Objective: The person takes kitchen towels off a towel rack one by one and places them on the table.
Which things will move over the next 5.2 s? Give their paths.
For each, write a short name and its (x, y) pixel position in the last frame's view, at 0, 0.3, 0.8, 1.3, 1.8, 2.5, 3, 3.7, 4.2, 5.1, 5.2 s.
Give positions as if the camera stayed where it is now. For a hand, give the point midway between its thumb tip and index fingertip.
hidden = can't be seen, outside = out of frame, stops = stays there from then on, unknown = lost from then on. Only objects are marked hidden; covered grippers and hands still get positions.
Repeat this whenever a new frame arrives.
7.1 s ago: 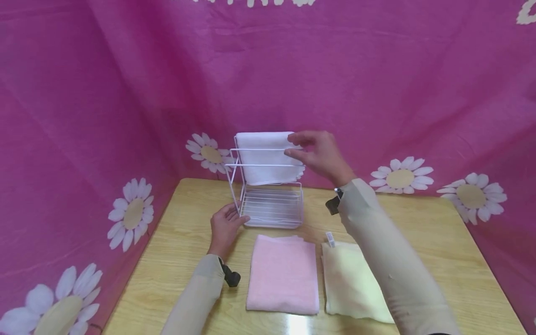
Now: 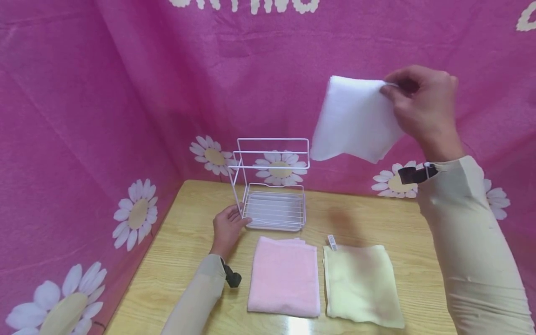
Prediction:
white folded towel: (358, 118) (372, 129) (394, 152) (413, 172) (423, 194) (431, 214) (435, 224) (432, 236) (435, 246) (434, 264) (433, 265)
right hand: (382, 86) (397, 98) (418, 123) (440, 146) (445, 172) (449, 194) (451, 204) (446, 217) (450, 229) (449, 257) (450, 263)

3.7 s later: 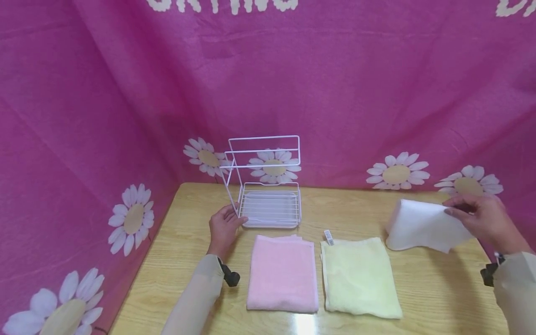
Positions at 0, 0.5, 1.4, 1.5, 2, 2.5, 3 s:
white folded towel: (427, 225) (430, 235) (430, 253) (429, 254) (425, 261) (425, 267) (426, 271)
right hand: (439, 206) (444, 217) (444, 246) (446, 251) (444, 271) (444, 283) (444, 293)

